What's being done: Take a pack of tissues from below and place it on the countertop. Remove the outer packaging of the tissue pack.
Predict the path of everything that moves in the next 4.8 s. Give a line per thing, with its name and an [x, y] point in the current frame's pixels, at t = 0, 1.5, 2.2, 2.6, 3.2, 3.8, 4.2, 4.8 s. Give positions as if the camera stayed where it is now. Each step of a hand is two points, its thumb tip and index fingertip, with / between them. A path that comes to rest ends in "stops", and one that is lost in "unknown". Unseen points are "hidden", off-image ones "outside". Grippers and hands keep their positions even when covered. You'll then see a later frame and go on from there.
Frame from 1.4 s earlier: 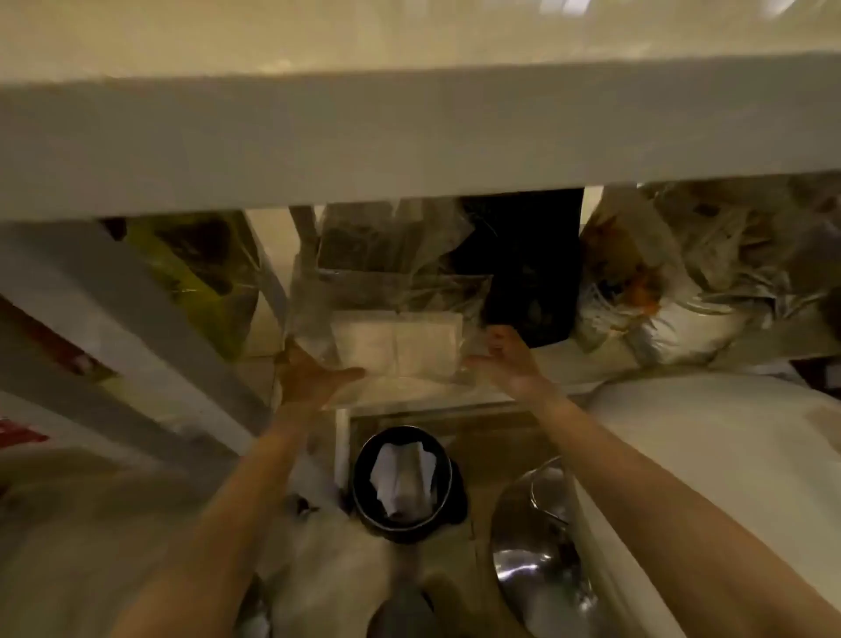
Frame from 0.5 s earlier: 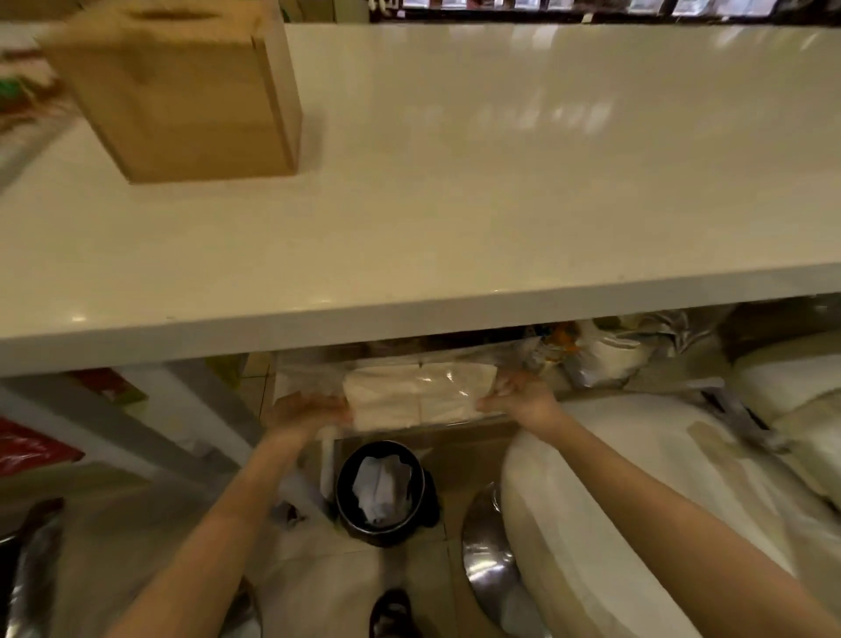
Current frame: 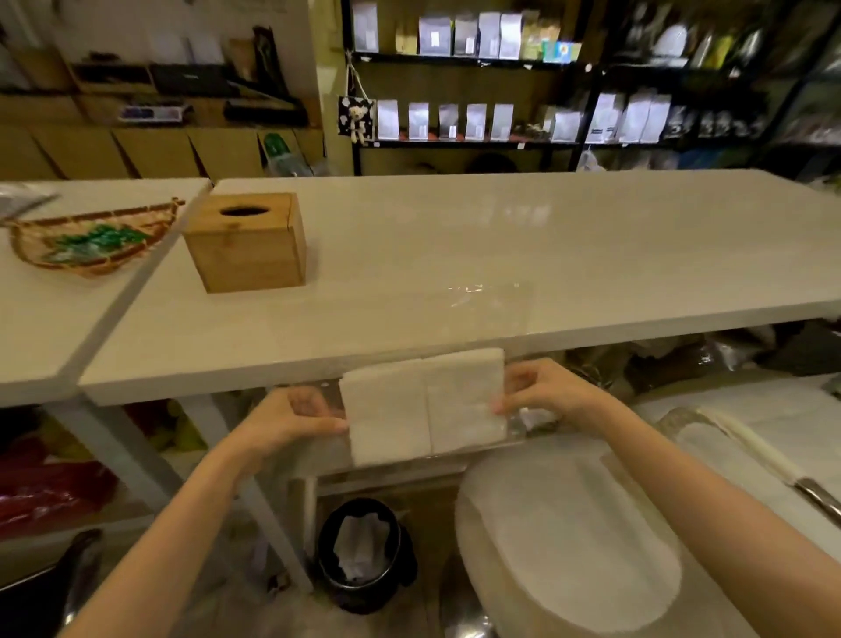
clear plastic bag: [420, 381] [394, 251] [414, 267] [413, 258] [393, 264] [399, 259] [394, 252] [414, 281]
stack of white tissues: [388, 413] [393, 269] [403, 287] [400, 284] [400, 284] [400, 284] [400, 284] [394, 261]
stack of white tissues: [465, 400] [447, 235] [459, 254] [454, 253] [454, 253] [454, 253] [454, 253] [446, 251]
left hand: [350, 423]/[334, 422] [413, 213]/[413, 224] [443, 211]/[454, 239] [440, 197]/[450, 235] [382, 202]/[388, 220] [337, 189]/[369, 231] [394, 236]/[398, 239] [416, 283]/[416, 254]
right hand: [496, 411]/[486, 392] [472, 235]/[485, 247] [470, 245]/[476, 243] [483, 208]/[488, 208] [372, 235]/[382, 221] [370, 219]/[377, 224] [403, 239]/[399, 246] [463, 276]/[455, 253]

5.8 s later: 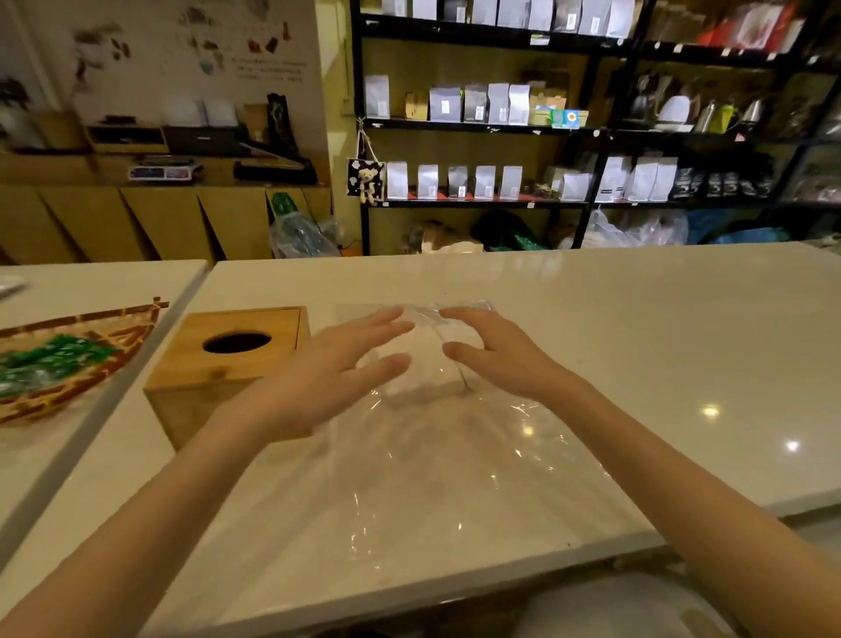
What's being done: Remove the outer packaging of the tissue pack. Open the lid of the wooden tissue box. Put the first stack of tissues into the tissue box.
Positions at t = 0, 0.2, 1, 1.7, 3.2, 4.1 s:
clear plastic bag: [447, 441] [447, 441] [447, 441] [447, 441] [438, 406] [468, 395]
wooden tissue box lid: [231, 346] [231, 346] [229, 343] [224, 290] [243, 271] [243, 271]
left hand: [419, 356]/[424, 311] [315, 349]/[309, 300] [217, 389]/[228, 316] [190, 248]/[213, 299] [457, 481]/[471, 415] [523, 423]/[545, 400]
right hand: [440, 343]/[434, 305] [319, 367]/[318, 304] [255, 386]/[260, 317] [262, 250]/[292, 309] [451, 351]/[458, 330] [548, 349]/[533, 342]

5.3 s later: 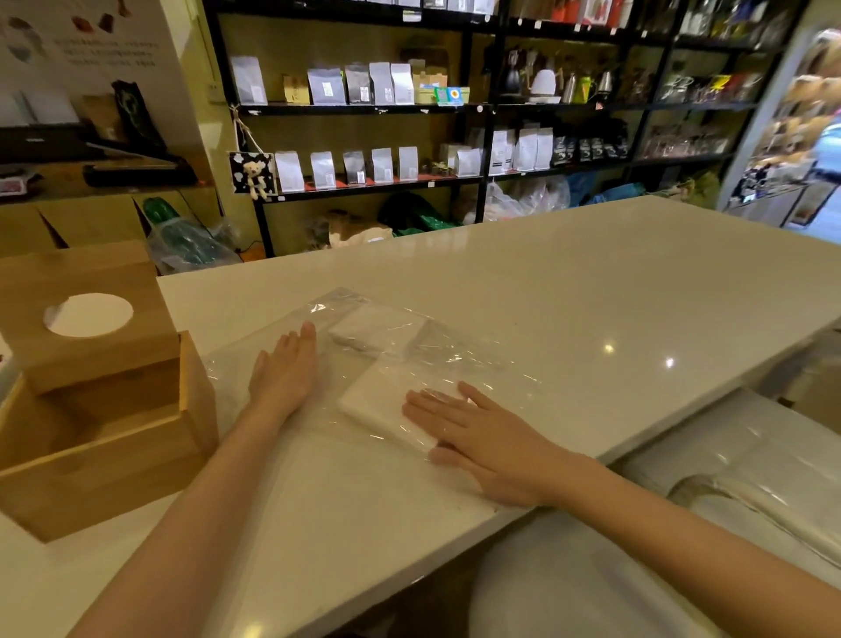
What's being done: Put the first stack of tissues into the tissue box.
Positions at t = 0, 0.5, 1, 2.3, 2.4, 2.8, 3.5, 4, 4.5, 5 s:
clear plastic bag: [361, 388] [382, 400] [382, 397] [363, 385] stops
stack of white tissues: [392, 401] [481, 445] [552, 396] [86, 360] [77, 355] [87, 387] [115, 405] [121, 420] [128, 430] [121, 428]
left hand: [306, 333]/[305, 324] [314, 352]/[308, 332] [339, 331]/[350, 337] [27, 347]/[55, 337] [2, 342]/[44, 329] [25, 337]/[24, 339] [56, 374]/[59, 370] [69, 400]/[66, 398] [70, 417]/[64, 415] [82, 420]/[75, 412]
right hand: [434, 448]/[401, 401] [523, 522]/[491, 452] [581, 362]/[559, 360] [175, 314]/[154, 345] [158, 310]/[130, 358] [137, 318]/[129, 329] [148, 345]/[142, 346] [155, 361]/[146, 361] [177, 363]/[163, 371] [139, 407]/[126, 405]

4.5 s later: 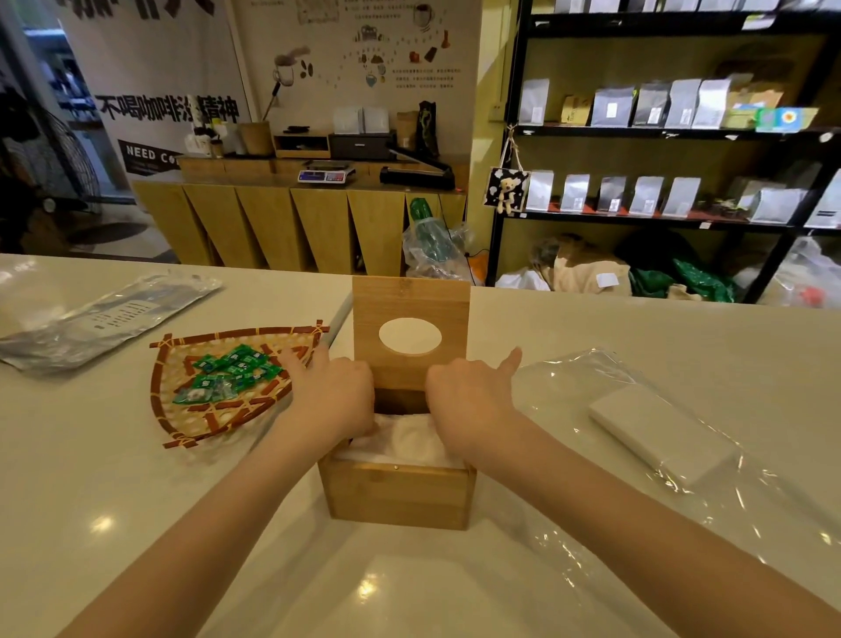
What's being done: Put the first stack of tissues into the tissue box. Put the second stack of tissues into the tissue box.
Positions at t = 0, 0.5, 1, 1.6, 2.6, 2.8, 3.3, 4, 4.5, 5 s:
clear plastic bag: [631, 487] [631, 487] [631, 487] [631, 487] [613, 495] [616, 495] [615, 526] [587, 510] [580, 500] [614, 516]
stack of white tissues: [661, 433] [661, 433] [661, 433] [661, 433] [661, 433] [661, 433] [663, 438] [736, 507] outside outside
left hand: [365, 409]/[360, 402] [377, 421]/[371, 407] [338, 424]/[358, 421] [426, 423]/[398, 394] outside outside [627, 386]/[626, 354] [611, 406]/[604, 389] [622, 421]/[601, 385] [676, 437]/[650, 433]
right hand: [458, 401]/[448, 407] [423, 434]/[408, 421] [456, 450]/[441, 435] [473, 397]/[460, 379] outside outside [692, 507]/[678, 446] [770, 597]/[753, 518] outside outside

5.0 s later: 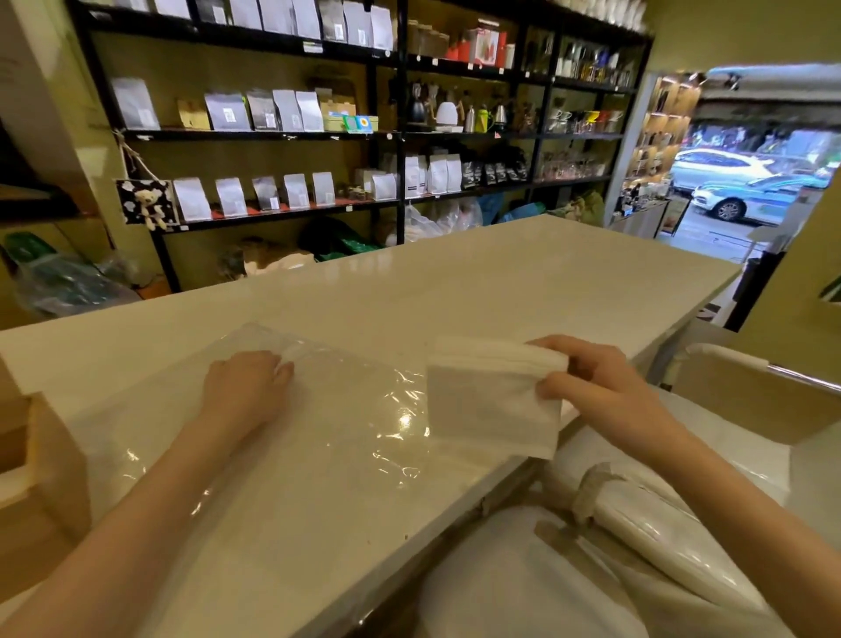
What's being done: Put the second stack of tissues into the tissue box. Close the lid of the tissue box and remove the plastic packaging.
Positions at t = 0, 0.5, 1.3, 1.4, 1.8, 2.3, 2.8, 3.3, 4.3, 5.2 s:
clear plastic bag: [276, 447] [294, 418] stops
stack of white tissues: [494, 397] [291, 349] outside outside outside outside outside outside outside outside
wooden tissue box lid: [8, 395] [8, 395] [8, 395] [8, 395] [8, 395] [8, 395] [8, 395] [8, 395] [8, 395] outside
left hand: [287, 361]/[280, 369] [241, 340]/[313, 411] outside outside outside outside outside outside outside outside
right hand: [540, 382]/[510, 360] [317, 338]/[289, 313] [39, 336]/outside outside outside outside outside outside [15, 492]/outside outside

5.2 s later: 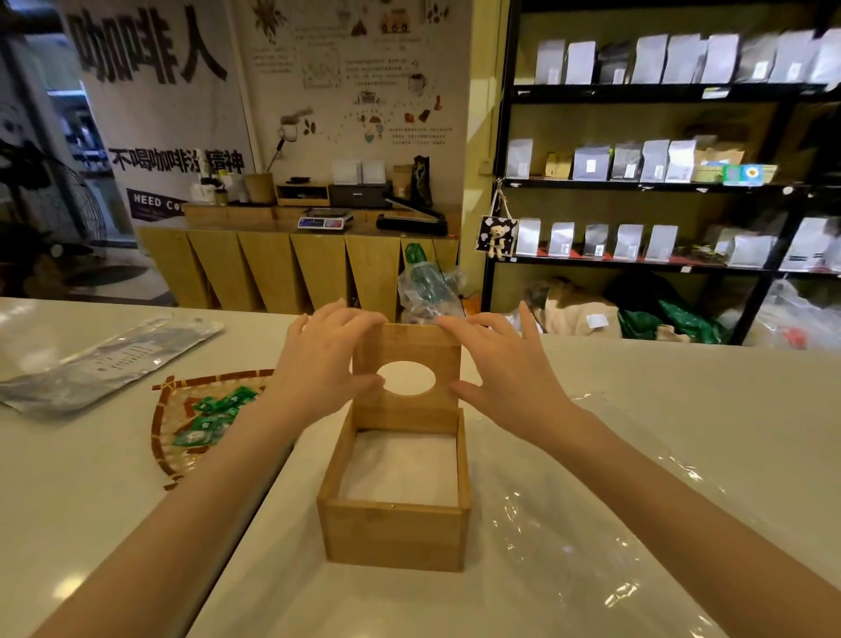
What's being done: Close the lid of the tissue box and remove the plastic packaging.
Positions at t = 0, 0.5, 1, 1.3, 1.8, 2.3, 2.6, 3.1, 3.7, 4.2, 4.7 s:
clear plastic bag: [618, 526] [618, 526] [618, 526] [618, 526] [618, 526] [614, 582] [626, 585] [663, 589] [668, 546] [662, 396] [626, 425]
wooden tissue box lid: [407, 374] [401, 429] [398, 461] [398, 462] [392, 453] stops
left hand: [388, 374]/[387, 311] [378, 425]/[383, 397] [379, 525]/[377, 446] [381, 534]/[381, 447] [558, 562]/[551, 498] [583, 577]/[532, 503] [560, 550]/[547, 460] [584, 461]/[576, 424] [632, 410]/[628, 403] [623, 327]/[516, 288] [604, 385]/[572, 351]
right hand: [444, 376]/[435, 309] [458, 429]/[431, 394] [443, 512]/[429, 471] [438, 514]/[423, 475] [615, 449]/[603, 418] [704, 511]/[719, 478] [739, 519]/[756, 482] [831, 496]/[811, 472] [792, 456]/[777, 416] [792, 369]/[771, 361] [733, 393]/[709, 384]

